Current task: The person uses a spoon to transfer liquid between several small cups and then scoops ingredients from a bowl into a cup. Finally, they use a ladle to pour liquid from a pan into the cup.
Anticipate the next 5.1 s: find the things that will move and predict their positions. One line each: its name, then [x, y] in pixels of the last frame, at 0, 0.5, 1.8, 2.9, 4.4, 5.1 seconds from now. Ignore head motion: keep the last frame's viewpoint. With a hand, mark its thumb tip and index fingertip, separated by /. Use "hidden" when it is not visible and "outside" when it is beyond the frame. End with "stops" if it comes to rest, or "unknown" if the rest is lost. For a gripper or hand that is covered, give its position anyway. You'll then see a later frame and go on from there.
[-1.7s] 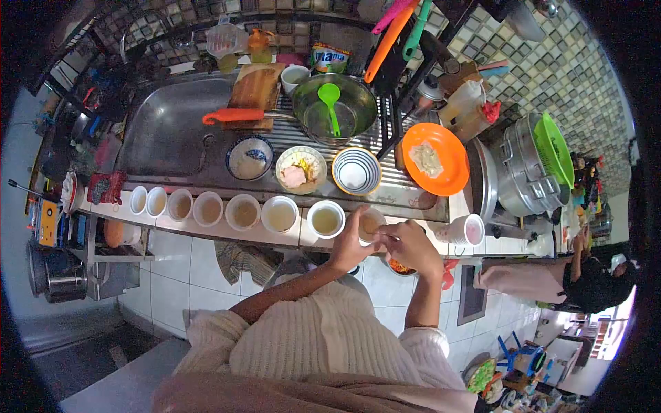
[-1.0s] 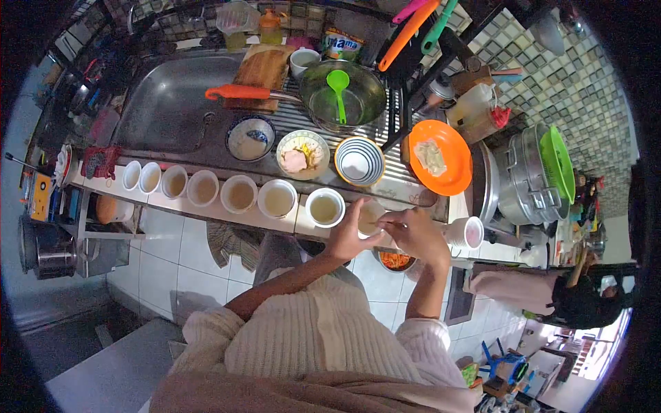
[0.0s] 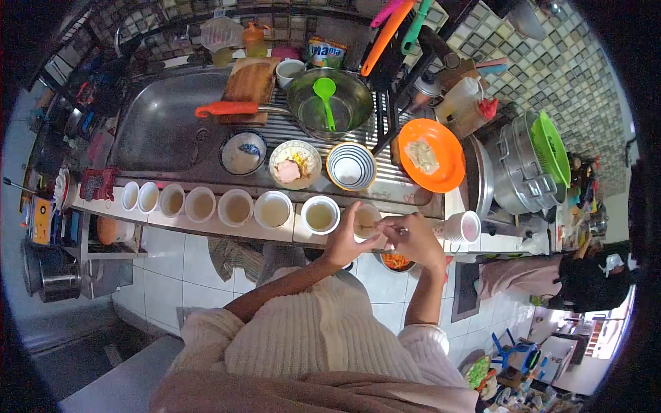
metal spoon: [384, 228] [405, 235] [413, 239] [388, 227] [374, 218] [374, 220]
left hand: [378, 237]/[359, 200] [380, 238]/[356, 200] [361, 271]/[346, 230] [354, 232]/[360, 242] stops
right hand: [388, 230]/[383, 226] [423, 246]/[416, 241] [438, 244]/[428, 249] [407, 227]/[403, 229] [376, 210]/[381, 210] [375, 211]/[377, 209]

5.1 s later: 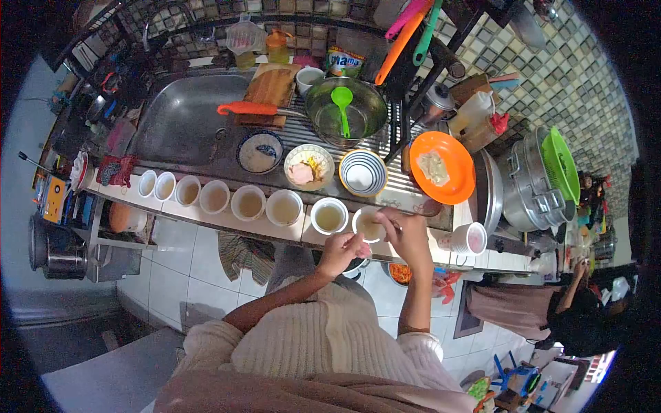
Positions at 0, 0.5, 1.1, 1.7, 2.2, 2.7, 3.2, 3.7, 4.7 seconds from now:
metal spoon: [380, 223] [383, 229] [379, 225] [381, 223] [380, 228] [392, 227] [385, 222] [389, 226] [409, 223]
right hand: [382, 215]/[384, 213] [382, 221]/[380, 220] [379, 215]/[383, 215] [383, 210]/[386, 212] [375, 227]/[374, 222] [392, 232]/[389, 225] [390, 220]/[388, 214] [388, 225]/[388, 223] [422, 217]/[418, 214]

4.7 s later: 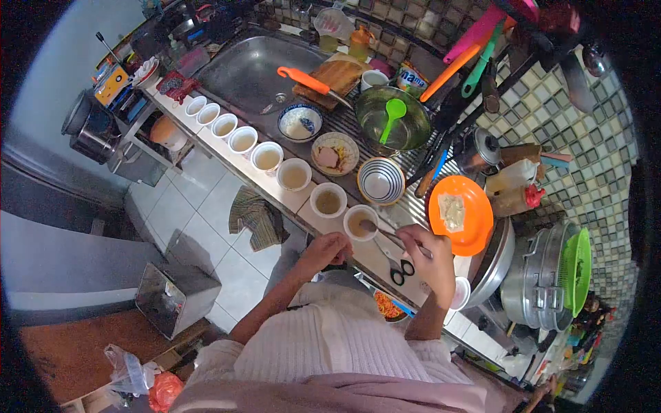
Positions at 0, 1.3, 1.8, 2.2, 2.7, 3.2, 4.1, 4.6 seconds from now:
metal spoon: [393, 236] [335, 196] [325, 198] [333, 199] [333, 201] [327, 200] [332, 216] [289, 174]
left hand: [345, 238]/[349, 249] [314, 203]/[315, 217] [314, 205]/[316, 218] [317, 207]/[318, 220] [315, 204]/[318, 219] [313, 205]/[313, 218] [267, 187]/[272, 191] [277, 182]/[277, 180]
right hand: [408, 237]/[405, 233] [344, 179]/[345, 191] [333, 184]/[335, 190] [351, 182]/[350, 192] [344, 177]/[347, 189] [331, 180]/[335, 190] [370, 224]/[356, 228] [304, 157]/[303, 170]

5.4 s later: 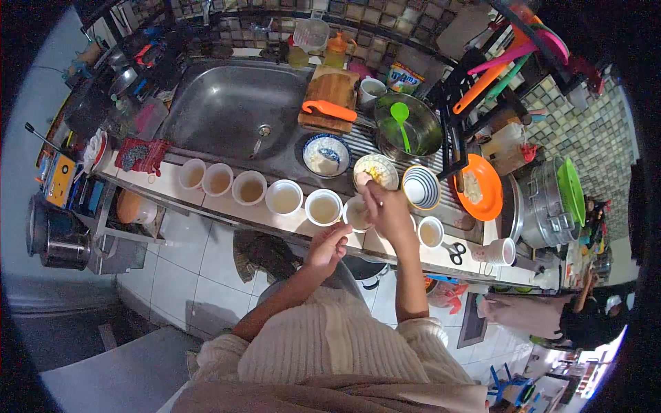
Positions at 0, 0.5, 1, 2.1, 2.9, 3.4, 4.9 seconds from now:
metal spoon: [369, 209] [370, 218] [396, 221] [323, 212] [330, 205] [326, 207] [284, 192]
left hand: [348, 228]/[344, 225] [343, 233]/[342, 230] [313, 222]/[315, 225] [313, 219]/[315, 225] [312, 223]/[315, 228] [312, 220]/[315, 226] [272, 210]/[277, 218]
right hand: [363, 190]/[367, 192] [370, 218]/[374, 216] [403, 220]/[400, 219] [321, 219]/[319, 213] [334, 204]/[334, 201] [330, 207]/[330, 202] [279, 194]/[282, 189]

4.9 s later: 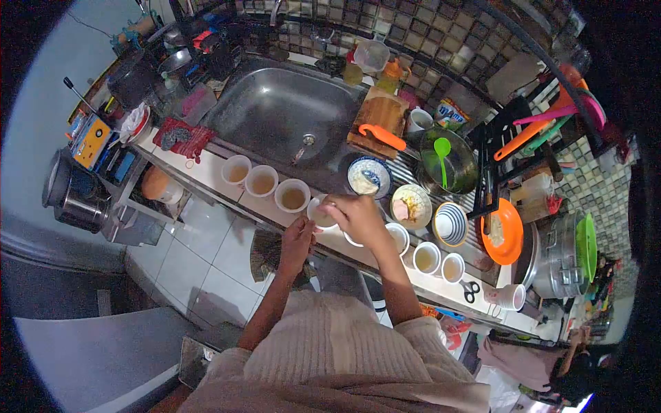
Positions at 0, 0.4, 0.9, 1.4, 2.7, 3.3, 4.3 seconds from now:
metal spoon: [329, 208] [331, 203] [329, 204] [330, 206] [356, 220] [296, 191] [296, 187]
left hand: [312, 222]/[315, 230] [312, 221]/[315, 230] [313, 222]/[315, 229] [314, 222]/[318, 230] [301, 224]/[306, 231] [280, 206]/[282, 213] [281, 207]/[285, 215]
right hand: [325, 208]/[328, 204] [329, 198]/[331, 193] [327, 205]/[326, 202] [327, 206]/[327, 204] [369, 230]/[371, 226] [297, 188]/[298, 183] [300, 189]/[302, 188]

